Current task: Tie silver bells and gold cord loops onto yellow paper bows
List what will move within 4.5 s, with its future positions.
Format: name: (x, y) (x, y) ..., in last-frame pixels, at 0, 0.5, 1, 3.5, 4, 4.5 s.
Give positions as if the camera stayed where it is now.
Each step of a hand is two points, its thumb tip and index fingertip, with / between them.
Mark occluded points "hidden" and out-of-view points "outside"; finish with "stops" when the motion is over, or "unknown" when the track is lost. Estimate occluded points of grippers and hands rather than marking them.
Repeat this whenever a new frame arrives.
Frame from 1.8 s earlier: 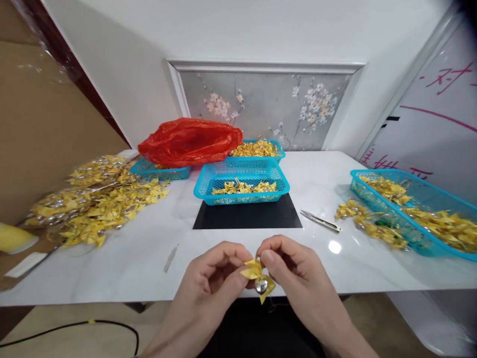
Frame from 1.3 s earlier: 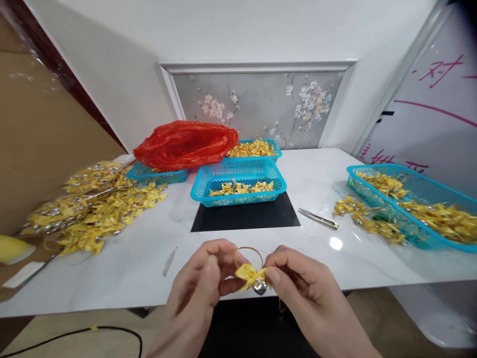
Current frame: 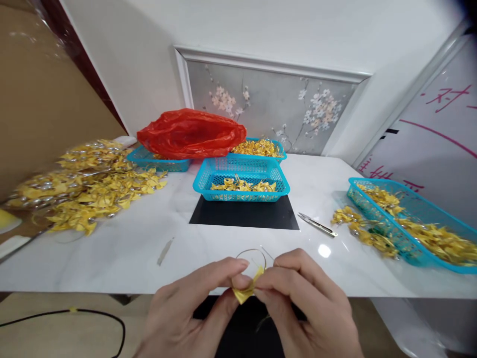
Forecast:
yellow bow with silver bell and gold loop: (250, 285) (253, 291) (254, 271) (357, 236) stops
yellow bow with silver bell and gold loop: hidden hidden hidden hidden (241, 168) (264, 167)
left hand: (236, 284)/(243, 266) (246, 287)/(242, 265) (246, 255)/(250, 260) (245, 174)/(245, 168) (246, 163)/(246, 160) (265, 153)/(262, 165)
right hand: (265, 277)/(257, 292) (266, 287)/(260, 296) (262, 259)/(265, 285) (345, 251)/(339, 240) unknown

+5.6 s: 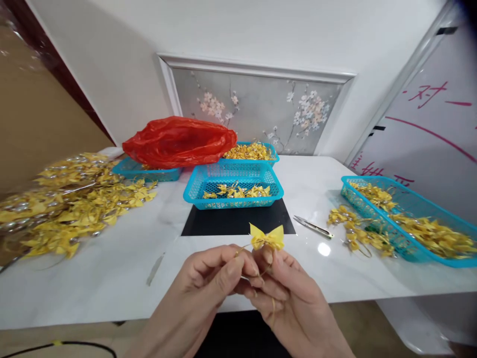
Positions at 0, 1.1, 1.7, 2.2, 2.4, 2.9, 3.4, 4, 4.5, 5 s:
yellow bow with silver bell and gold loop: (266, 242) (232, 285) (233, 296) (230, 300) (231, 299) (232, 288) (235, 294) (235, 296) (219, 287) (210, 267)
sewing needle with yellow thread: hidden (254, 264) (251, 252) (250, 258) (249, 261) hidden hidden (251, 269) (262, 274) (228, 267)
left hand: (246, 257)/(255, 282) (229, 284)/(238, 288) (220, 298)/(230, 288) (232, 312)/(237, 292) (233, 306)/(234, 295) (230, 296)/(230, 279) (224, 293)/(228, 285) (231, 309)/(225, 305) (206, 291)/(211, 280) (210, 285)/(205, 266)
right hand: (274, 255)/(265, 266) (250, 299)/(231, 303) (245, 284)/(249, 305) (243, 281)/(252, 310) (248, 276)/(246, 301) (255, 280)/(244, 291) (249, 290)/(247, 313) (248, 296)/(243, 320) (273, 292)/(263, 260) (255, 279)/(232, 282)

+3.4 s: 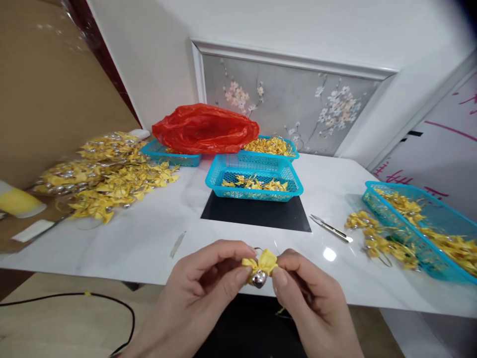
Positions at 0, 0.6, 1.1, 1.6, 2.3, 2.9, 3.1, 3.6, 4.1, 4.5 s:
yellow bow with silver bell and gold loop: (260, 268) (261, 270) (247, 260) (237, 242) (246, 247) (251, 256) (250, 256) (250, 259) (252, 262) (252, 266)
sewing needle with yellow thread: hidden (276, 250) (288, 255) (261, 242) (264, 247) (263, 251) (263, 253) (262, 255) (262, 257) hidden
left hand: (250, 266)/(254, 260) (258, 280)/(254, 275) (236, 261)/(239, 253) (237, 257)/(233, 241) (245, 254)/(237, 239) (246, 256)/(241, 251) (246, 257)/(239, 251) (244, 257)/(241, 259) (247, 263)/(243, 260) (243, 262)/(243, 258)
right hand: (276, 267)/(270, 288) (273, 273)/(266, 293) (298, 273)/(290, 242) (285, 257)/(265, 256) (285, 263)/(266, 260) (280, 258)/(264, 258) (281, 257)/(265, 260) (281, 262)/(262, 263) (273, 261)/(263, 267) (272, 265)/(260, 273)

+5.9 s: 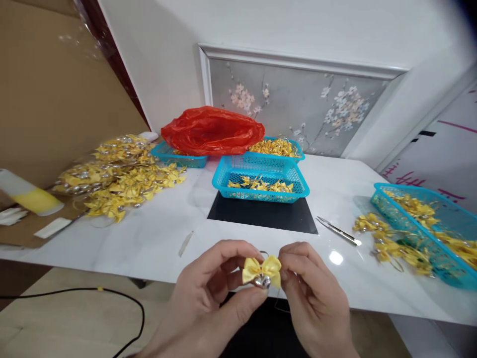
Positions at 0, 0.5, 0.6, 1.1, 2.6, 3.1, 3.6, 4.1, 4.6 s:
yellow bow with silver bell and gold loop: (262, 272) (264, 275) (264, 275) (255, 266) (247, 253) (265, 266) (264, 270) (257, 264) (256, 257)
left hand: (266, 287)/(262, 260) (266, 287)/(264, 273) (265, 287)/(264, 276) (257, 272)/(264, 264) (251, 255)/(247, 236) (258, 261)/(259, 252) (261, 285)/(264, 275) (262, 274)/(260, 256) (261, 261)/(255, 251)
right hand: (285, 266)/(278, 283) (288, 267)/(278, 283) (288, 267)/(278, 283) (287, 269)/(279, 242) (343, 275)/(333, 257) (276, 261)/(275, 277) (285, 269)/(279, 275) (292, 282)/(271, 284) (283, 271)/(273, 265)

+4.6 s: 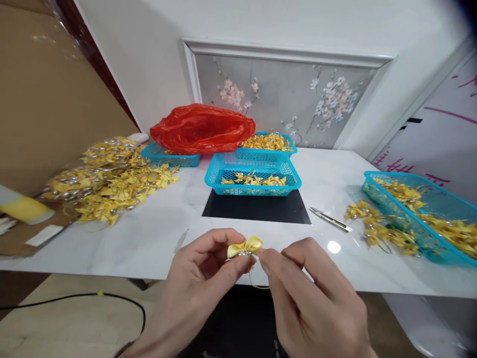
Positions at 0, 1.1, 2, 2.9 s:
yellow bow with silver bell and gold loop: (245, 250) (246, 255) (243, 263) (252, 288)
left hand: (250, 253)/(245, 244) (246, 261)/(247, 261) (240, 270)/(247, 268) (256, 291)/(248, 281)
right hand: (271, 261)/(260, 256) (274, 268)/(259, 269) unknown

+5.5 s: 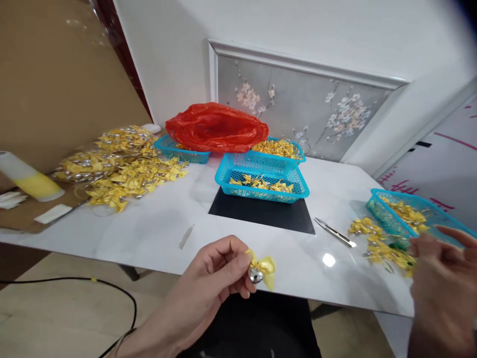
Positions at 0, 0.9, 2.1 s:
left hand: (255, 251)/(251, 269) (267, 284)/(258, 235) (256, 273)/(262, 270)

